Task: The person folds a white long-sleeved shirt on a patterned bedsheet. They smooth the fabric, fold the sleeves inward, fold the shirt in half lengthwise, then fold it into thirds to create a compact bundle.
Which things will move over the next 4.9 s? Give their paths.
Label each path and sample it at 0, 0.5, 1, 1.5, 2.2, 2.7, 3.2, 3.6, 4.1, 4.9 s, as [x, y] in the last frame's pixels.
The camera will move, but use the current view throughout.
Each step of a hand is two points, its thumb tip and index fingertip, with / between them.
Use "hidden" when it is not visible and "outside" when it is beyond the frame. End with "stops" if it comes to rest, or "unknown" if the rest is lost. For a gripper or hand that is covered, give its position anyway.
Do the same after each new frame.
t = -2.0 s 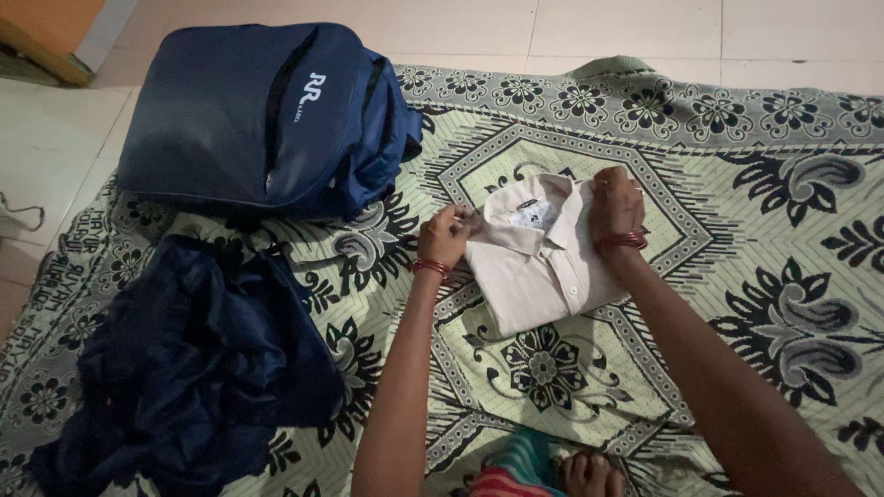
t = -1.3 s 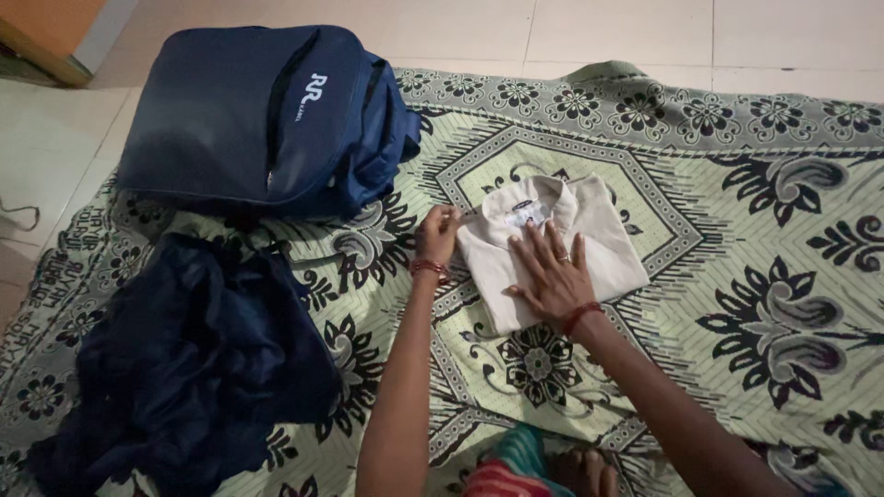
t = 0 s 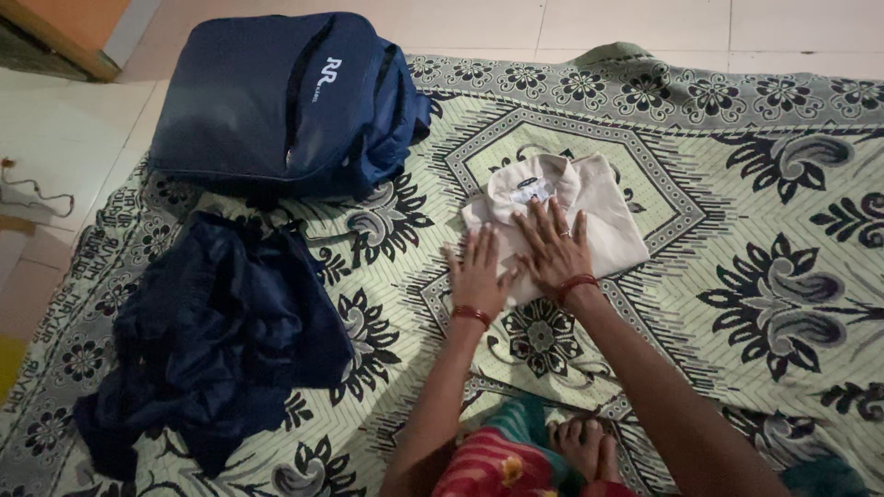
left hand: [513, 267]/[495, 230] [492, 289]/[488, 288] [514, 300]/[489, 288] [512, 300]/[485, 282] [551, 240]/[534, 201] [558, 243]/[551, 210] stops
right hand: [518, 253]/[516, 211] [516, 255]/[516, 213] [517, 254]/[517, 213] [515, 254]/[517, 212] [523, 255]/[524, 211] [557, 247]/[558, 199] [632, 229]/[644, 180] [558, 220]/[579, 180] [583, 181]/[585, 149] [595, 242]/[603, 208]

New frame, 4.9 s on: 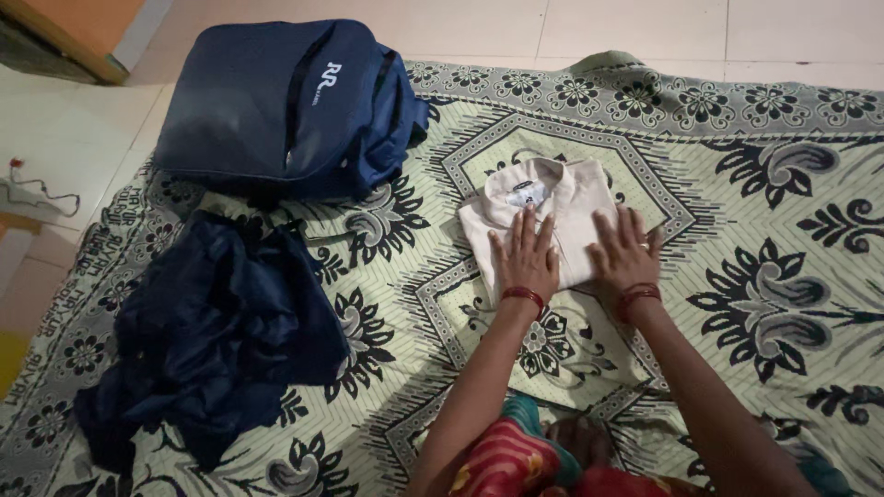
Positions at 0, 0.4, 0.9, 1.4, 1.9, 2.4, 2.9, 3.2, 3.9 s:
left hand: [552, 251]/[548, 215] [551, 248]/[549, 213] [505, 263]/[493, 230] [505, 274]/[477, 269] [514, 304]/[489, 283] [516, 310]/[488, 289] [513, 311]/[495, 291] [518, 307]/[497, 295] [512, 307]/[494, 299]
right hand: [591, 247]/[599, 213] [576, 274]/[577, 232] [559, 287]/[563, 247] stops

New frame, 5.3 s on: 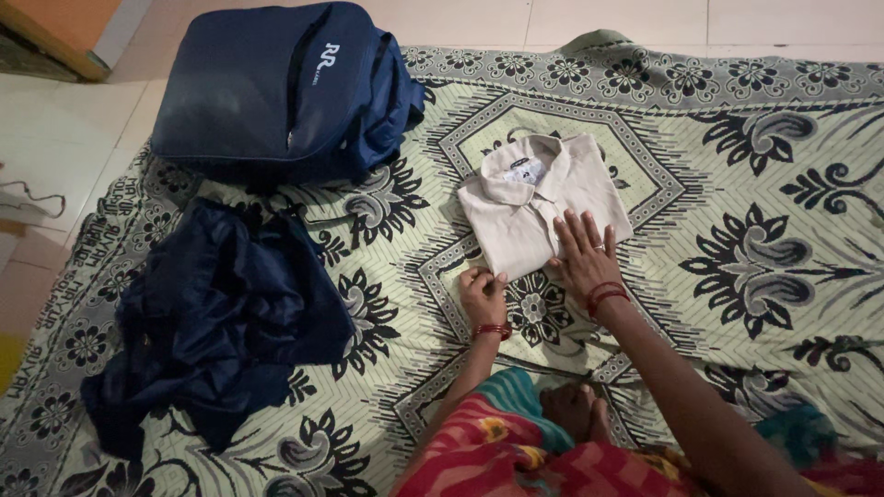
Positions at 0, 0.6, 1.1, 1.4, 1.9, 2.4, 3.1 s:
left hand: [506, 276]/[495, 281] [506, 280]/[491, 278] [503, 273]/[488, 267] [504, 267]/[490, 268] [500, 270]/[488, 275] [499, 279]/[487, 280] [508, 245]/[487, 240]

